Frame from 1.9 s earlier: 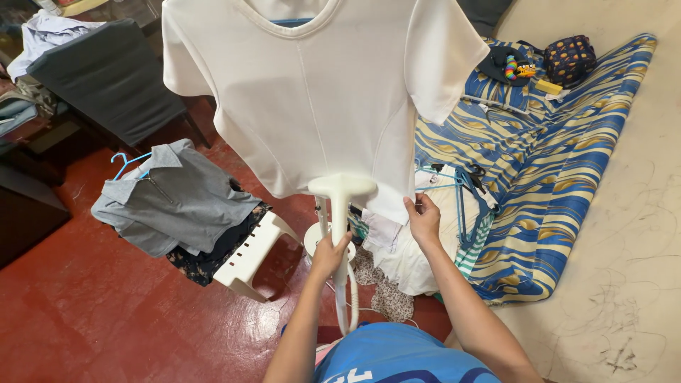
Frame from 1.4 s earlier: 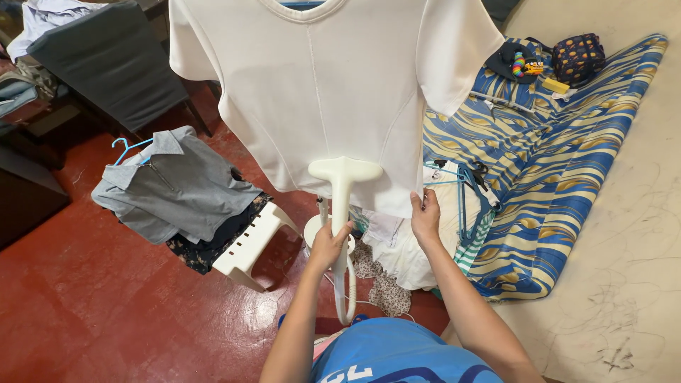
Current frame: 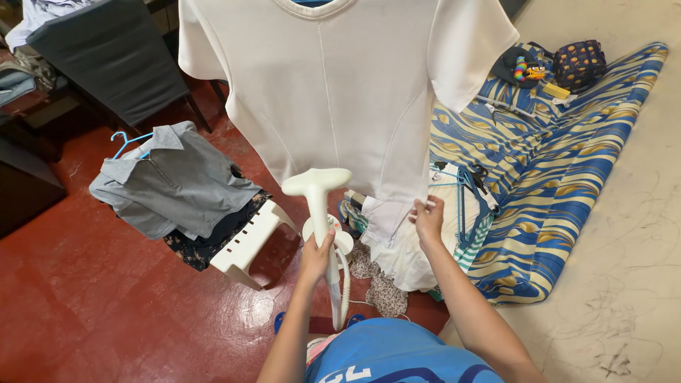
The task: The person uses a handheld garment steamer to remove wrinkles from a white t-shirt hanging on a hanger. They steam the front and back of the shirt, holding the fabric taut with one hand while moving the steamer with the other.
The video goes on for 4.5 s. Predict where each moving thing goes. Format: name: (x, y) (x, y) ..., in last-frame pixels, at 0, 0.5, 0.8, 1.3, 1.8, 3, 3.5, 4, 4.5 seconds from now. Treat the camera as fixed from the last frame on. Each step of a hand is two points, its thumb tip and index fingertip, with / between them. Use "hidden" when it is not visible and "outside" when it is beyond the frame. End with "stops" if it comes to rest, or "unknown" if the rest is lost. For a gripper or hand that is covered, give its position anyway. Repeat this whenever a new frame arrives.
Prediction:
white garment steamer wand: (317, 199) (335, 179) (353, 172) (337, 181) (320, 184) (307, 201) (303, 207) (296, 213) (303, 209)
white t-shirt on blue hanger: (335, 90) (318, 82) (318, 82) (326, 86) (319, 94) (307, 96) (301, 96) (300, 96) (296, 96)
left hand: (333, 231)/(331, 238) (352, 215)/(344, 213) (302, 201)/(292, 200) (289, 184)/(292, 185) (283, 215)/(289, 214) (250, 231)/(246, 232) (239, 233)/(237, 234) stops
right hand: (417, 200)/(426, 197) (344, 243)/(342, 218) (348, 237)/(349, 220) (338, 246)/(342, 226) (323, 248)/(323, 229) (337, 244)/(337, 229) (346, 241)/(345, 229) (345, 237)/(341, 222) (351, 232)/(344, 215)

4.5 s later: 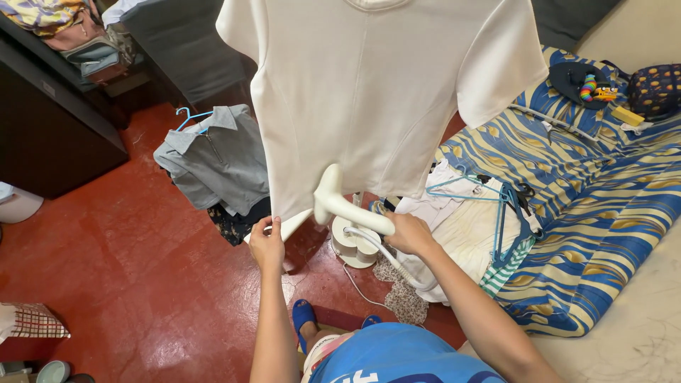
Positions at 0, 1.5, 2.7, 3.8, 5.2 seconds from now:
white garment steamer wand: (343, 207) (363, 200) (361, 187) (343, 204) (348, 163)
left hand: (277, 218)/(274, 219) (276, 218)/(272, 219) (281, 219)/(276, 218) (285, 224)/(283, 223) (289, 225)/(286, 225)
right hand: (386, 239)/(382, 221) (402, 232)/(400, 220) (404, 223)/(402, 209) (386, 236)/(385, 221) (377, 211)/(383, 196)

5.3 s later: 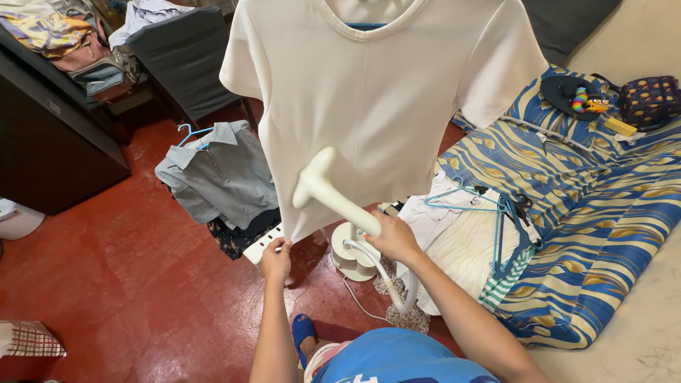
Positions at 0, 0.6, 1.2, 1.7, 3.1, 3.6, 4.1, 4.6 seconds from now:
white garment steamer wand: (330, 195) (339, 159) (359, 180) (367, 170) (409, 159) (398, 187) (405, 175) (405, 181)
white t-shirt on blue hanger: (362, 106) (359, 106) (368, 101) (368, 101) (378, 116) (375, 114) (361, 106) (364, 111)
left hand: (289, 241)/(286, 241) (287, 240)/(285, 239) (384, 237)/(372, 231) (376, 226)/(364, 225) (406, 222)/(393, 218) (392, 239)/(385, 233) (401, 227)/(396, 221) (401, 232)/(394, 227)
right hand: (368, 232)/(370, 216) (364, 212)/(373, 200) (362, 243)/(373, 229) (451, 145)/(478, 119) (477, 179)/(478, 181) (480, 177)/(482, 182) (443, 192)/(444, 187) (427, 213)/(430, 210)

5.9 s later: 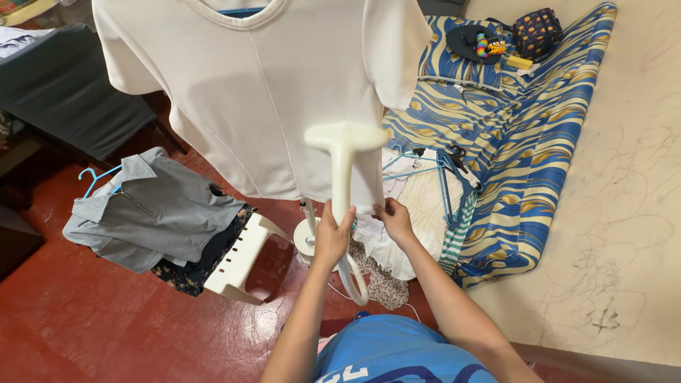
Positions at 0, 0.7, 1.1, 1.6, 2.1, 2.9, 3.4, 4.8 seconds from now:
white garment steamer wand: (343, 162) (343, 157) (338, 182) (339, 202) (341, 207) (336, 195) (341, 112) (298, 191)
left hand: (354, 206)/(344, 205) (353, 204)/(343, 204) (349, 224)/(339, 225) (348, 239)/(339, 236) (348, 241)/(338, 242) (345, 234)/(336, 235) (353, 171)/(340, 175) (314, 225)/(306, 231)
right hand: (376, 204)/(375, 206) (375, 204)/(375, 208) (379, 204)/(377, 208) (380, 203)/(379, 205) (385, 204)/(382, 201) (388, 205)/(387, 203) (389, 206)/(388, 204) (392, 200)/(392, 198)

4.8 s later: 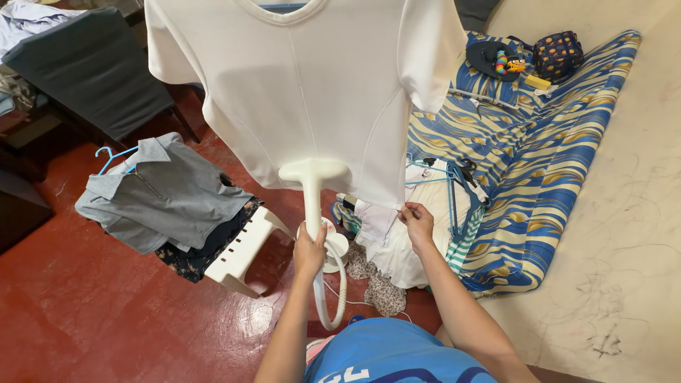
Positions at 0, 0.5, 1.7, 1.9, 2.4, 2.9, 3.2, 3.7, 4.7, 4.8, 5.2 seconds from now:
white garment steamer wand: (312, 189) (329, 201) (371, 101) (338, 109) (320, 119) (324, 124) (373, 134) (358, 140) (290, 169) (292, 190) (295, 160)
white t-shirt on blue hanger: (303, 94) (300, 94) (313, 94) (311, 93) (309, 101) (228, 90) (235, 96) (264, 94) (290, 89) (297, 90) (304, 94)
left hand: (325, 225)/(316, 230) (338, 241)/(330, 239) (243, 153)/(207, 136) (243, 146)/(209, 129) (223, 119)/(224, 119) (120, 99)/(110, 89) (127, 109)/(115, 94) (183, 138)/(186, 132) (186, 176)/(184, 173) (188, 179)/(188, 175) (197, 190)/(198, 187)
right hand: (404, 207)/(403, 205) (380, 226)/(377, 221) (340, 175)/(346, 166) (326, 180)/(333, 171) (305, 187)/(316, 178) (302, 195)/(313, 187) (326, 189)/(335, 184) (314, 194)/(324, 191) (283, 220)/(296, 208) (287, 237)/(300, 224) (280, 216)/(291, 210)

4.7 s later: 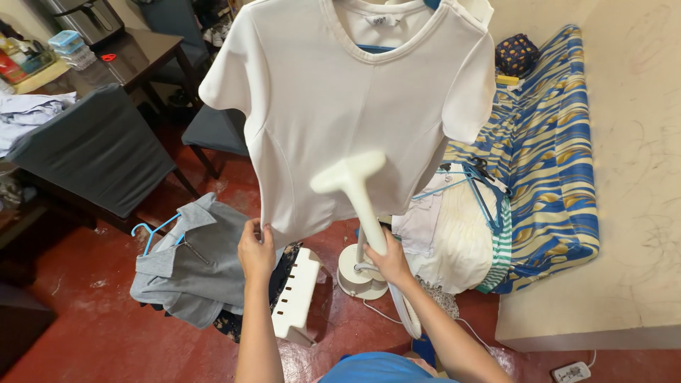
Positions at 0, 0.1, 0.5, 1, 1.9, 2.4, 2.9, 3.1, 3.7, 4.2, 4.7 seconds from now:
white garment steamer wand: (359, 196) (361, 215) (370, 184) (346, 166) (485, 168) (503, 142) (471, 130) (456, 119) (489, 98) (535, 126) (479, 117)
white t-shirt on blue hanger: (349, 122) (354, 122) (356, 125) (354, 124) (353, 123) (401, 105) (357, 190) (337, 258) (364, 202) (411, 110) (396, 115)
left hand: (268, 225)/(262, 223) (268, 228)/(264, 225) (273, 237)/(269, 236) (273, 252)/(271, 245) (388, 90)/(372, 57) outside (299, 113)/(289, 137) (282, 204)/(276, 206) (295, 57)/(277, 74) outside outside
right hand: (365, 246)/(372, 231) (370, 262)/(377, 246) (370, 240)/(376, 232) (350, 226)/(357, 213) (444, 222)/(451, 218) (469, 201)/(475, 195) (453, 193)/(456, 183) (444, 186)/(447, 176) (464, 167)/(466, 160) (491, 187)/(498, 179) (451, 185)/(456, 179)

